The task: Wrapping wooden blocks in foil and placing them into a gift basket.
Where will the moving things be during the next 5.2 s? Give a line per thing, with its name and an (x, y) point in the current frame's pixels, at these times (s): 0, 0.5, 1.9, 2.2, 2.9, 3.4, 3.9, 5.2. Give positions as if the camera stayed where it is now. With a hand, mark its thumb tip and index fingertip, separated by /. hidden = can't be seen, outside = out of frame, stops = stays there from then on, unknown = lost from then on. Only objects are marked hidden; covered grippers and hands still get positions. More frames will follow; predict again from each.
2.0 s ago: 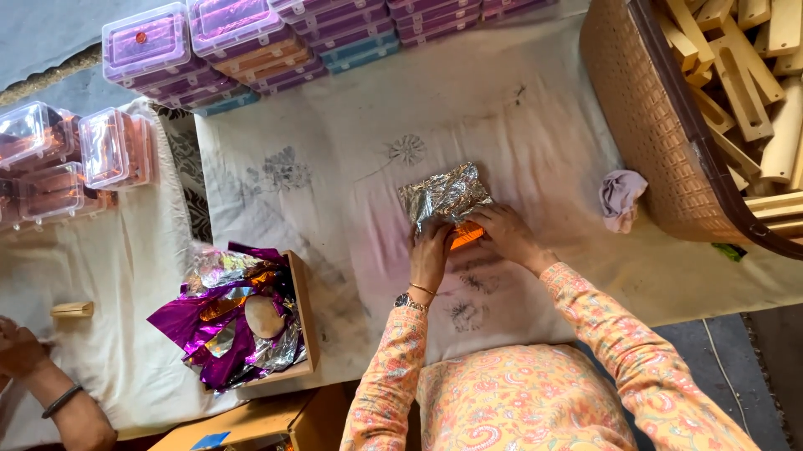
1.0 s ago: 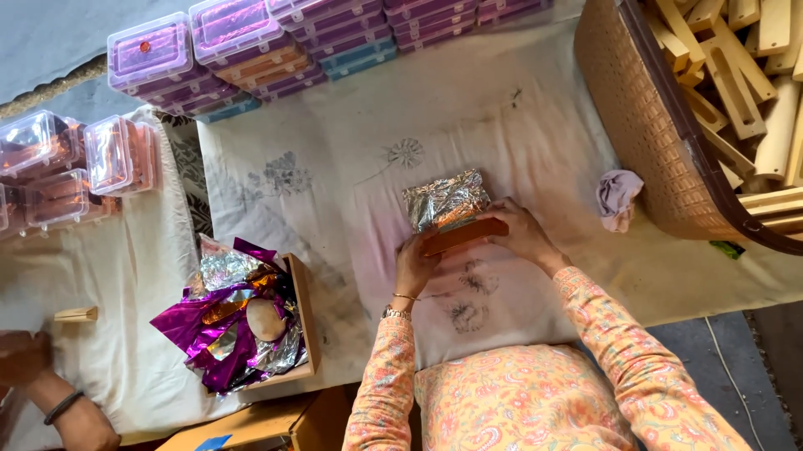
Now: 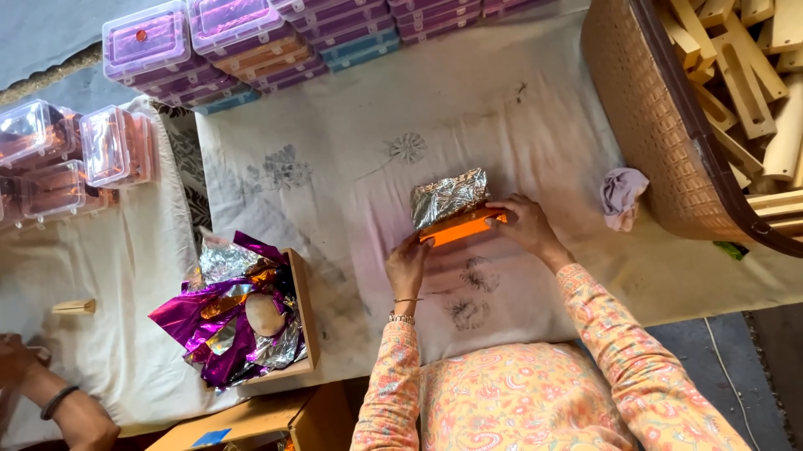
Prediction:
left hand: (430, 242)/(417, 230) (428, 237)/(416, 234) (427, 234)/(427, 222) (426, 238)/(433, 221) (433, 246)/(432, 227) (431, 241)/(434, 233) stops
right hand: (488, 223)/(489, 204) (483, 215)/(489, 200) (484, 218)/(494, 203) (487, 215)/(483, 196) (497, 227)/(487, 215) (496, 225)/(489, 215) (494, 222)/(483, 215) (456, 250)/(444, 227)

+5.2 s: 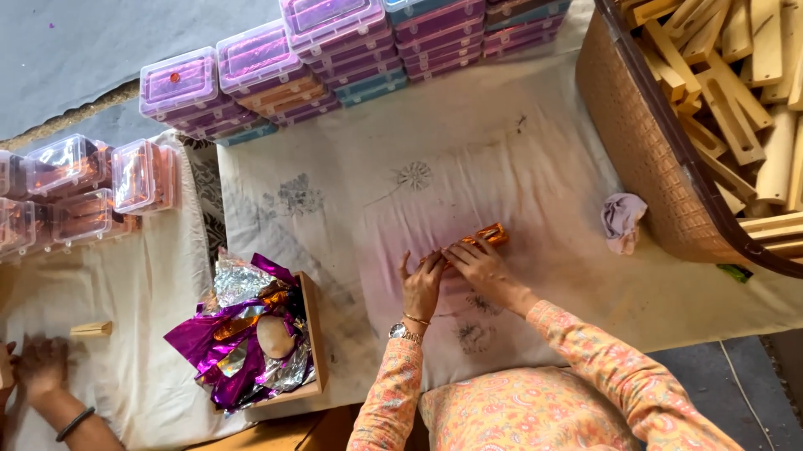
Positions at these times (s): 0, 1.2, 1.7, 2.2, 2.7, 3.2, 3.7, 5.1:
orange foil-wrapped block: (472, 244) (465, 249) (386, 220) (380, 220) (373, 205) stops
crumpled pink cloth: (622, 220) (622, 220) (622, 220) (622, 220) (622, 220) (622, 220) (564, 221) hidden
left hand: (440, 266)/(445, 255) (443, 269)/(441, 251) (383, 243)/(377, 237) (378, 242)/(363, 237) (369, 243)/(360, 240) (415, 295)/(414, 286) (461, 282)/(456, 260) unknown
right hand: (463, 272)/(451, 249) (494, 247)/(485, 223) (497, 251)/(504, 215) (497, 252)/(504, 216) (499, 252)/(509, 214) (578, 234)/(584, 207) (552, 230)/(549, 208) (786, 119)/outside

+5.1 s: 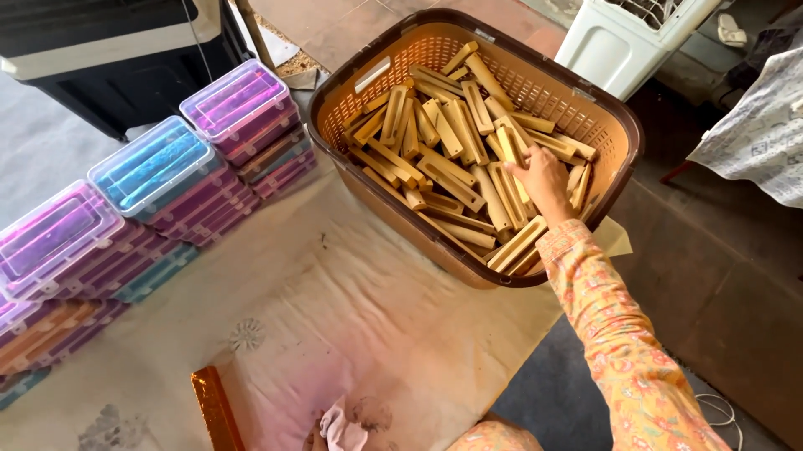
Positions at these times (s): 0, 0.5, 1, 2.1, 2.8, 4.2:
crumpled pink cloth: hidden hidden hidden outside (399, 378) (360, 416)
slotted wooden block: hidden hidden (516, 139) (336, 404) (334, 401) (363, 393)
slotted wooden block: (512, 153) (502, 184) (505, 144) (299, 399) stops
right hand: (505, 179)/(521, 172) (499, 200)/(518, 195) (508, 168)/(530, 144) (385, 420)/(366, 415) (419, 371)/(412, 360) (375, 412)/(359, 411)

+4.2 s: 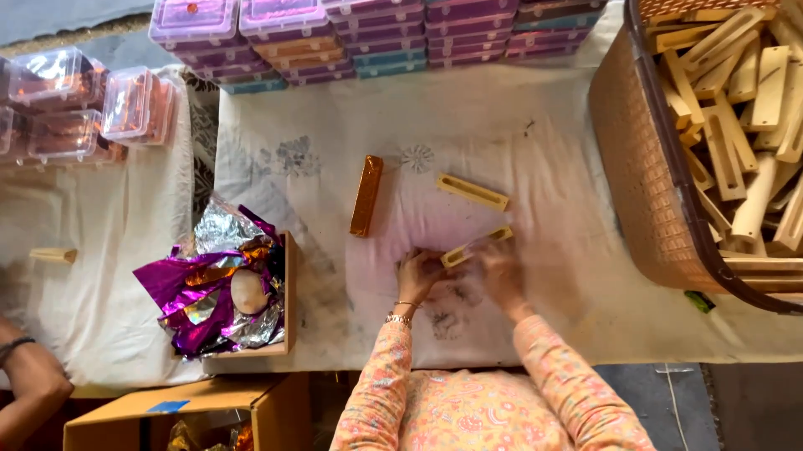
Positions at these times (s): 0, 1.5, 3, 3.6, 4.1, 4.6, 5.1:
crumpled pink cloth: (489, 249) (492, 241) (456, 254) (472, 240) (460, 254) (458, 251) (494, 231)
right hand: (477, 265)/(467, 254) (488, 256)/(478, 244) (459, 267)/(457, 256) (480, 260)/(465, 243) (473, 266)/(458, 251) (464, 262)/(456, 249) (491, 242)/(484, 229)

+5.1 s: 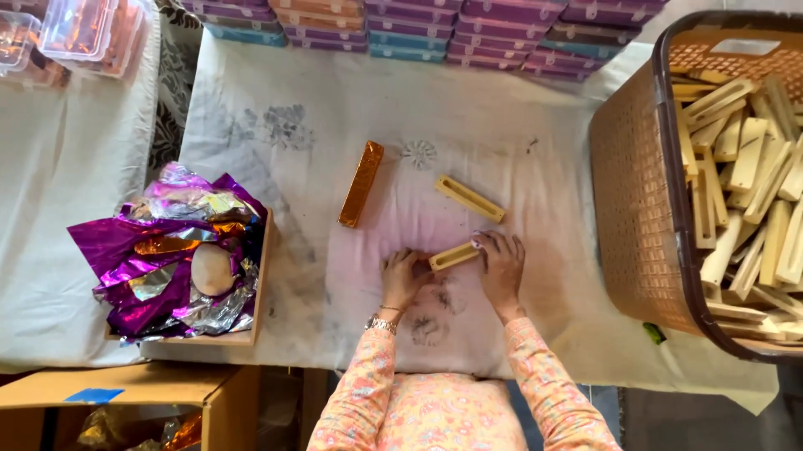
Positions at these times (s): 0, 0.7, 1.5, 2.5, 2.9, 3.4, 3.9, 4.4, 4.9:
crumpled pink cloth: (481, 242) (479, 247) (450, 266) (435, 273) (442, 264) (483, 250) (457, 263) (465, 258) (480, 249)
right hand: (476, 252)/(471, 238) (475, 263)/(465, 246) (455, 288)/(444, 268) (451, 289)/(434, 271) (457, 282)/(443, 261) (472, 263)/(471, 252) (459, 276)/(452, 265) (459, 269)/(452, 257) (474, 261)/(473, 242)

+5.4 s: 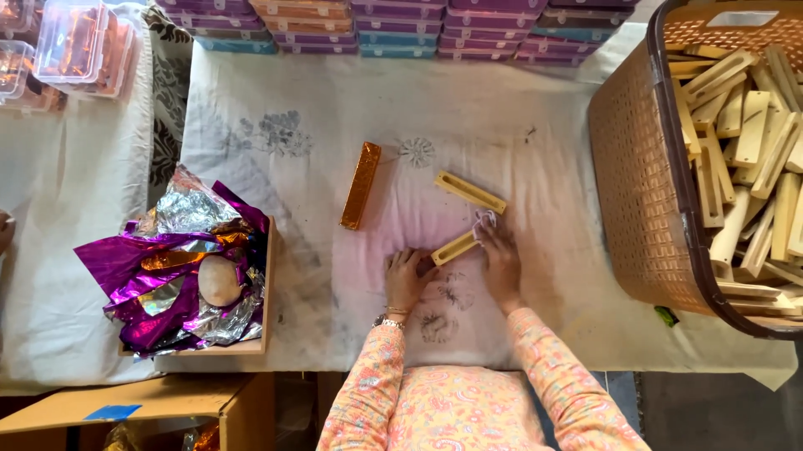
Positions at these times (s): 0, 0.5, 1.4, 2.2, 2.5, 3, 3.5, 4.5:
crumpled pink cloth: (484, 225) (489, 224) (527, 245) (489, 240) (453, 250) (438, 254) (439, 254) (488, 230)
right hand: (482, 252)/(468, 233) (483, 250)/(472, 231) (528, 247)/(534, 234) (488, 250)/(490, 230) (458, 258)/(446, 241) (443, 268)/(435, 249) (451, 269)/(435, 249) (481, 245)/(474, 222)

